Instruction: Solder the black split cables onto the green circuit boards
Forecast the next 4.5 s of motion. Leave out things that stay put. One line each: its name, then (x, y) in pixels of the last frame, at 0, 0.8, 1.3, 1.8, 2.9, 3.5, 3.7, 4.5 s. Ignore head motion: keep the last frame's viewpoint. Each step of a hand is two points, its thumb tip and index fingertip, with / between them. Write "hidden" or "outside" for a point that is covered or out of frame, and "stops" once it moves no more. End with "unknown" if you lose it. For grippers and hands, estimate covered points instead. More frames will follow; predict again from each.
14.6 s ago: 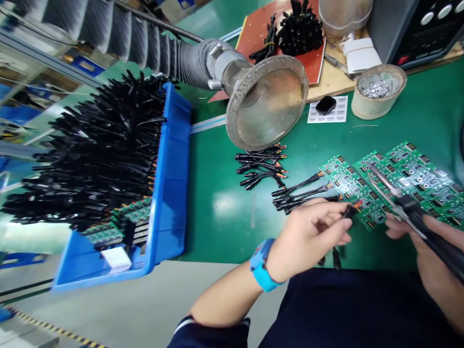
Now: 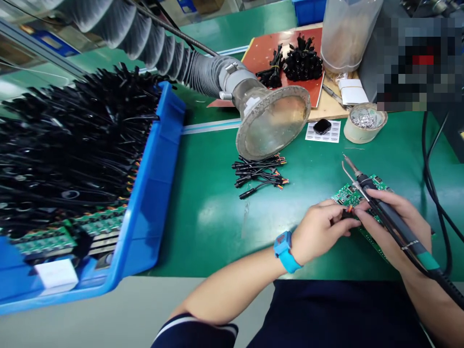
soldering iron with solder feeder: (388, 213) (386, 220) (387, 218) (380, 225) (388, 254) (386, 251) stops
green circuit board strip: (359, 215) (358, 209) (356, 203) (355, 205) (362, 213) stops
bunch of black split cables: (344, 217) (348, 223) (342, 230) (344, 219) (319, 229) stops
left hand: (360, 224)/(357, 221) (365, 229)/(353, 229) (361, 219)/(361, 224) (355, 223)/(357, 218) (335, 216)/(331, 214) stops
right hand: (362, 212)/(370, 189) (359, 219)/(369, 201) (361, 215)/(372, 198) (356, 217)/(362, 206) (387, 256)/(379, 250) (384, 257)/(381, 243) (382, 259)/(376, 250) (383, 251)/(378, 249)

